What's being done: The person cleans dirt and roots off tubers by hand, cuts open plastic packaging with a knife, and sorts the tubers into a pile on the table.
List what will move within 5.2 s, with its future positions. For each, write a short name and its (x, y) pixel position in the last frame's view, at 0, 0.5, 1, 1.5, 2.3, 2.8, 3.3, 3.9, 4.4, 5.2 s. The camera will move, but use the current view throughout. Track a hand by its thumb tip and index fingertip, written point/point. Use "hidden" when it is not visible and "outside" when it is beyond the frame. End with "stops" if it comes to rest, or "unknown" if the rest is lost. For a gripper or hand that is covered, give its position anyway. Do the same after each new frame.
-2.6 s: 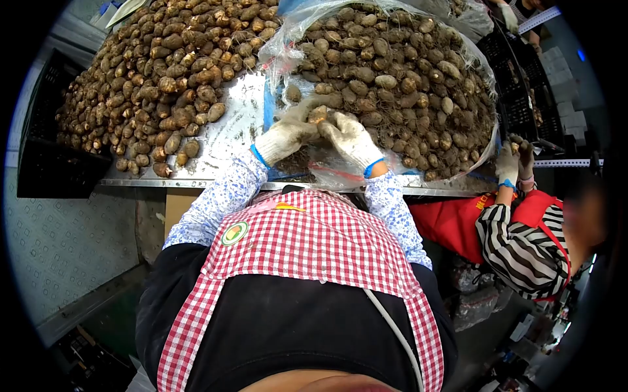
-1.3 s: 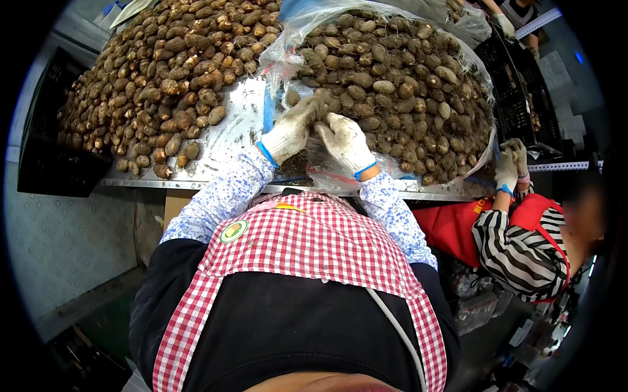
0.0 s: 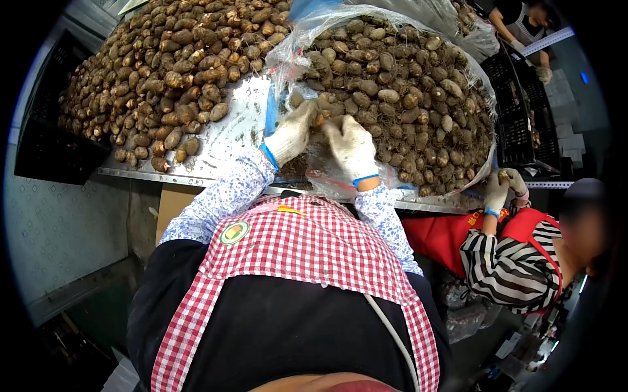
brown taro tuber with orange patches: (319, 119) (313, 123) (317, 124) (318, 122) (319, 126) (322, 129) (323, 127) (324, 128) (323, 126) (314, 107)
left hand: (326, 114)/(334, 110) (316, 116)/(327, 111) (309, 112)/(325, 112) (306, 114)/(327, 116) (317, 124)/(325, 113) (318, 130)/(329, 121) (323, 134)/(333, 121) (321, 141)/(319, 134) (321, 126)/(331, 120) (300, 95)/(315, 100)
right hand: (329, 127)/(339, 130) (330, 134)/(343, 129) (339, 124)/(346, 119) (348, 122)/(358, 129) (330, 132)/(338, 134) (335, 125)/(341, 126) (331, 132)/(338, 132) (329, 128)/(334, 123) (331, 132)/(331, 132) (337, 142)/(345, 138)

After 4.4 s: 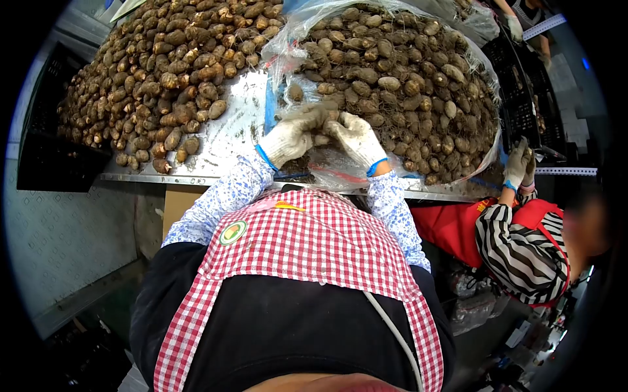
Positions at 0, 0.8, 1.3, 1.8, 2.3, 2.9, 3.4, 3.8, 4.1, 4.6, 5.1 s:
brown taro tuber with orange patches: (323, 118) (313, 98) (323, 117) (322, 122) (310, 120) (155, 39) hidden hidden hidden hidden hidden
small oval brown taro tuber: (295, 92) (295, 92) (295, 92) (295, 92) (295, 92) (295, 92) (325, 98) (345, 118) (342, 117) (337, 114) (331, 112)
left hand: (320, 117)/(331, 111) (297, 87)/(312, 91) (313, 101)/(330, 112) (314, 103)/(326, 114) (304, 102)/(314, 116) (156, 53)/(171, 40) (323, 94)/(333, 101) (340, 119)/(342, 118) (327, 114)/(324, 110) (320, 110)/(321, 102) (320, 102)/(331, 103)
right hand: (332, 123)/(332, 123) (338, 132)/(346, 128) (349, 118)/(355, 124) (333, 116)/(343, 114) (321, 119)/(328, 120) (290, 99)/(303, 90) (324, 117)/(333, 93) (341, 123)/(348, 113) (341, 113)/(341, 112) (332, 109)/(328, 109) (328, 120)/(338, 118)

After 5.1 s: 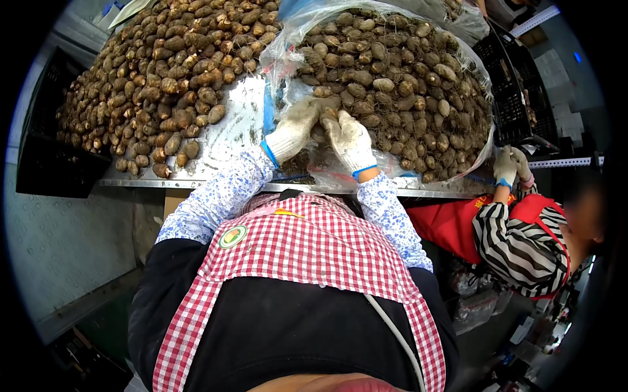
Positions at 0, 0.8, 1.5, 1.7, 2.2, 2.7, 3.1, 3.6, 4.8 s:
small oval brown taro tuber: (328, 115) (326, 124) (331, 120) (337, 120) (335, 121) (343, 122) (342, 124) (334, 120) (343, 126)
left hand: (317, 105)/(328, 105) (313, 111)/(324, 124) (318, 110)/(329, 113) (331, 115)/(332, 114) (322, 117)/(324, 116) (326, 116)/(320, 103) (341, 124)/(340, 116) (323, 110)/(330, 112) (334, 111)/(337, 116)
right hand: (326, 122)/(334, 120) (328, 130)/(330, 115) (342, 125)/(343, 118) (345, 125)/(348, 124) (346, 126)/(339, 119) (352, 126)/(347, 117) (352, 121)/(348, 119) (334, 131)/(342, 111) (342, 132)/(343, 123)

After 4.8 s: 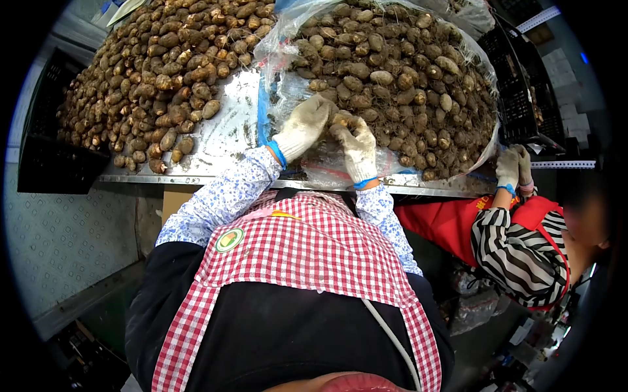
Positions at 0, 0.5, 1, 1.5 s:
small oval brown taro tuber: (341, 121) (338, 124) (342, 121) (202, 40)
left hand: (327, 105)/(331, 110) (325, 113)/(327, 115) (338, 121)/(340, 118) (191, 29)/(200, 25)
right hand: (335, 127)/(338, 117) (332, 130)/(337, 113) (346, 121)/(348, 117) (323, 90)/(324, 83)

